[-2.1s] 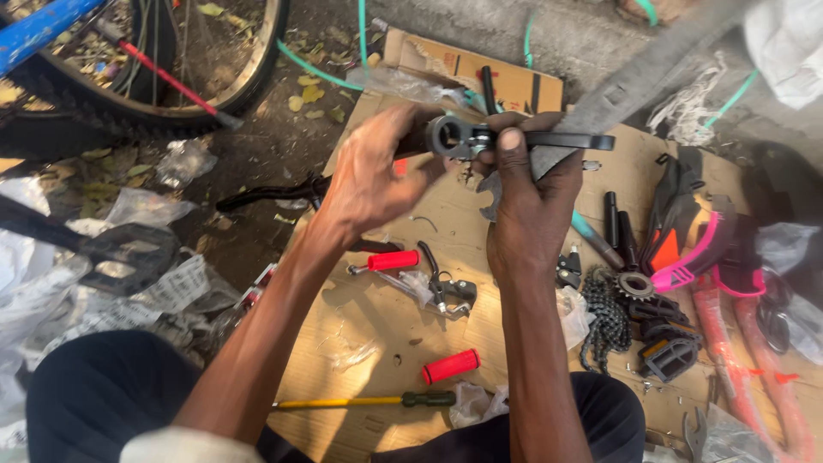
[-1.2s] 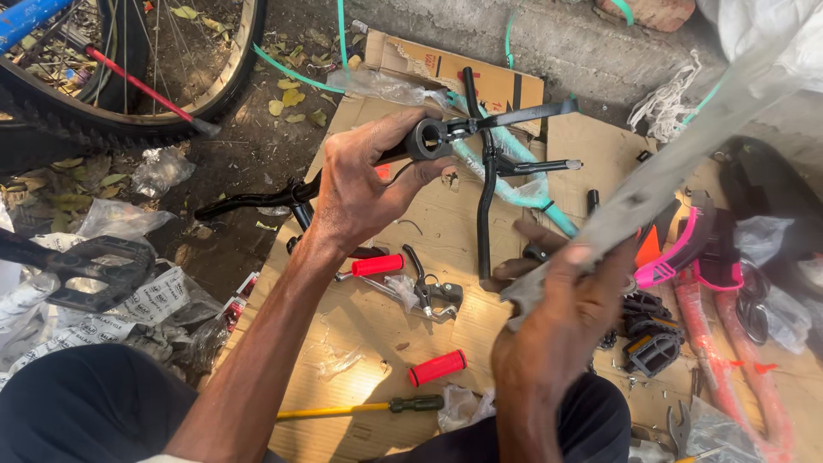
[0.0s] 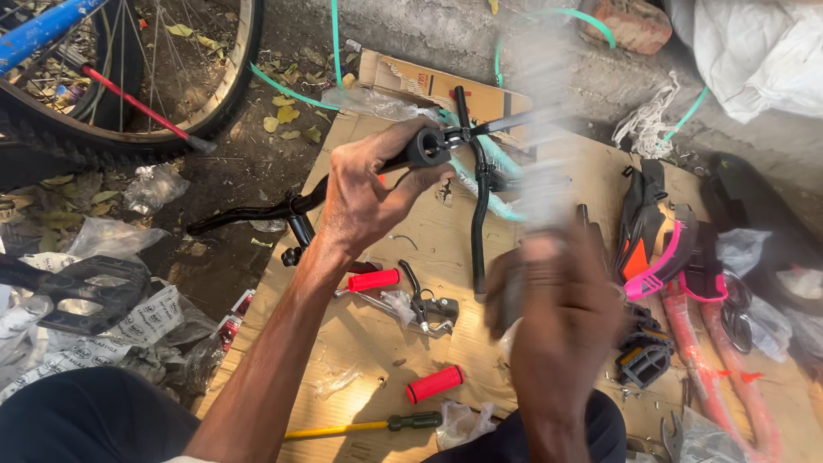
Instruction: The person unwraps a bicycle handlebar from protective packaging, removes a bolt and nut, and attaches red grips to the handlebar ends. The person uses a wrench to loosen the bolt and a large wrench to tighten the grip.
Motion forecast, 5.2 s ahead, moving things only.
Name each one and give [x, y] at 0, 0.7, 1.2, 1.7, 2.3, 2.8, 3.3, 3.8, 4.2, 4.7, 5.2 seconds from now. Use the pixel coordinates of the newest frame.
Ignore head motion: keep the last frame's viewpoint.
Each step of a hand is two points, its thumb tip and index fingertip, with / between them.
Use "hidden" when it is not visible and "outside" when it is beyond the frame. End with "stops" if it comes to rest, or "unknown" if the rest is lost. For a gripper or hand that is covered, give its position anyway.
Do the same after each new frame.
black handlebar with stem: [296, 206] [293, 205] [289, 199] [285, 199] [287, 197] [285, 201] [282, 199] stops
black brake lever: [465, 134] [462, 133] [459, 126] [455, 125] [432, 136] [459, 135] [452, 140] [454, 129] [454, 122] stops
large flat steel wrench: [545, 161] [699, 196] [746, 219] [696, 183] [458, 165] [442, 160] [499, 133] [697, 173] [491, 136] [432, 149] [441, 168]
left hand: [443, 175]/[432, 130] [440, 173]/[428, 126] [441, 168]/[428, 121] [436, 166]/[422, 121] [431, 167]/[415, 121] [430, 166]/[415, 123] [439, 171]/[427, 127] [437, 168]/[422, 129] [433, 162]/[418, 126] [422, 165]/[416, 126] [423, 165]/[413, 121]
right hand: [543, 243]/[531, 214] [599, 198]/[587, 191] [617, 201]/[620, 179] [602, 207]/[586, 188] [471, 224]/[463, 199] [447, 225]/[444, 197] [497, 204]/[490, 172] [601, 185]/[645, 150] [488, 185]/[487, 166] [451, 224]/[457, 189] [450, 236]/[451, 212]

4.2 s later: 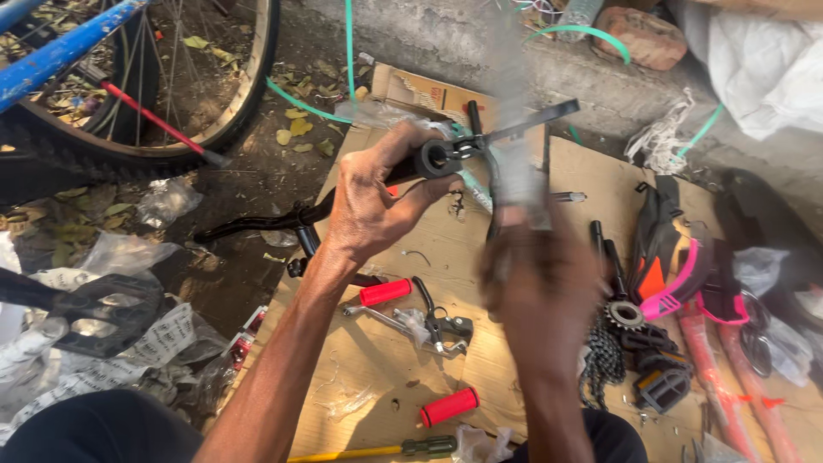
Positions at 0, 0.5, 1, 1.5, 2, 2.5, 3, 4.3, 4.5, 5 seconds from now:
black handlebar with stem: [305, 217] [299, 217] [299, 215] [300, 214] [301, 213] [298, 214] [294, 211] stops
black brake lever: [476, 143] [476, 143] [482, 143] [477, 138] [467, 141] [462, 142] [457, 141] [444, 148] [443, 147] [437, 155]
large flat steel wrench: [517, 161] [453, 170] [461, 189] [455, 171] [758, 187] [706, 186] [670, 185] [717, 239] [474, 203] [712, 272]
left hand: [453, 183]/[439, 146] [443, 186]/[437, 147] [443, 186]/[435, 142] [440, 179]/[434, 138] [445, 179]/[433, 141] [447, 178]/[423, 141] [416, 175]/[372, 144] [397, 179]/[357, 168] [398, 180]/[355, 163] [398, 181]/[354, 154]
right hand: [515, 211]/[511, 190] [473, 247]/[477, 211] [470, 258]/[470, 233] [484, 239]/[484, 209] [582, 218]/[599, 173] [748, 226]/[694, 236] [631, 255]/[641, 212] [730, 228]/[697, 232] [507, 203]/[507, 190] [657, 222]/[632, 193]

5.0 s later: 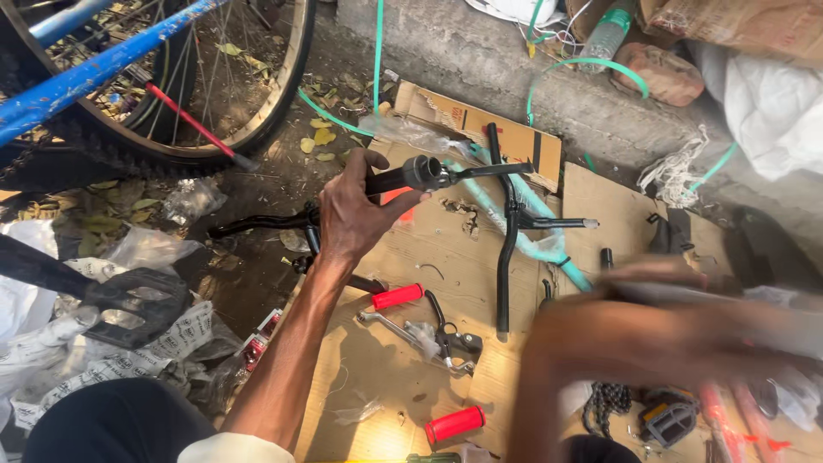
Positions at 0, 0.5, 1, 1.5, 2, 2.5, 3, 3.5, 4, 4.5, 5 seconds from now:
black handlebar with stem: [311, 217] [308, 220] [307, 222] [297, 227] [296, 228] [299, 225] [298, 228] [298, 226] [299, 224] [292, 227] [294, 233]
black brake lever: [459, 174] [447, 184] [415, 142] [413, 141] [414, 148] [407, 161] [403, 165] [401, 169] [402, 164] [387, 163] [395, 180]
large flat steel wrench: [733, 309] [494, 200] [576, 174] [675, 191] [544, 182] [462, 165] [394, 187] [387, 188] [394, 199] [386, 401] [349, 431]
left hand: [419, 196]/[379, 168] [422, 199]/[377, 191] [396, 173]/[372, 194] [360, 198]/[347, 213] [366, 204]/[355, 213] [368, 206]/[355, 213] [362, 205]/[350, 212] [367, 205]/[351, 211] [361, 202]/[351, 205] [373, 206]/[345, 168] [381, 213]/[381, 169]
right hand: [681, 257]/[656, 226] [498, 260]/[488, 244] [523, 276]/[521, 265] [624, 201]/[620, 203] [535, 198]/[532, 196] [494, 221]/[499, 218] [430, 242]/[444, 240] [411, 234]/[428, 233] [412, 239]/[426, 240] [403, 431]/[417, 423] [397, 308]/[402, 289]

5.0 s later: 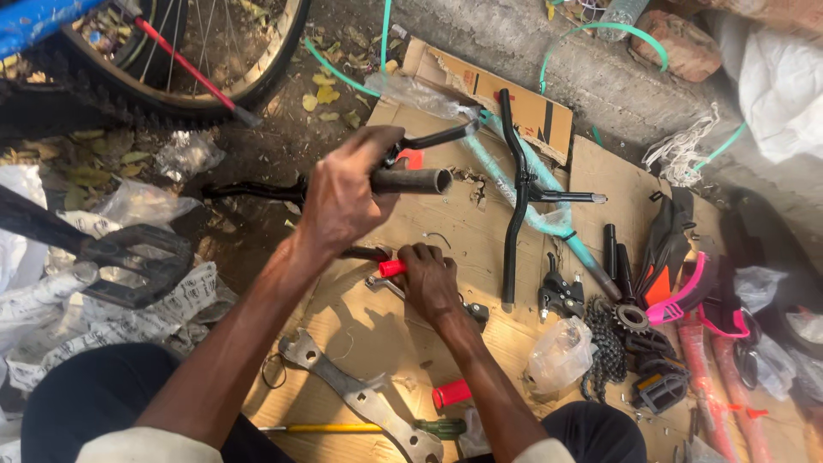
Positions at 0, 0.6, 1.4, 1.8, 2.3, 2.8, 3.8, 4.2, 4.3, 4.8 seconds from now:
black handlebar with stem: [301, 194] [302, 192] [302, 191] [303, 191] [308, 192] [312, 192] [315, 191] [317, 191] [316, 191] [330, 182]
black brake lever: [409, 143] [410, 144] [411, 144] [411, 143] [415, 145] [411, 149] [417, 144] [422, 146] [422, 143] [439, 152]
red rubber grip: [400, 265] [477, 204] [580, 122] [489, 200] [469, 169] [416, 166] [419, 176] [409, 172] [410, 168] [430, 184]
left hand: [393, 178]/[396, 130] [413, 182]/[392, 134] [409, 179]/[396, 131] [409, 185]/[397, 131] [420, 186]/[401, 132] [426, 185]/[405, 130] [410, 175]/[401, 143] [416, 178]/[404, 140] [415, 172]/[402, 137] [433, 186]/[425, 147]
right hand: [399, 277]/[404, 257] [456, 228]/[467, 183] [516, 147]/[544, 108] [483, 233]/[486, 174] [446, 193]/[458, 187] [401, 181]/[414, 178] [445, 206]/[446, 156] [405, 184]/[431, 170] [400, 181]/[426, 165] [447, 212]/[456, 171]

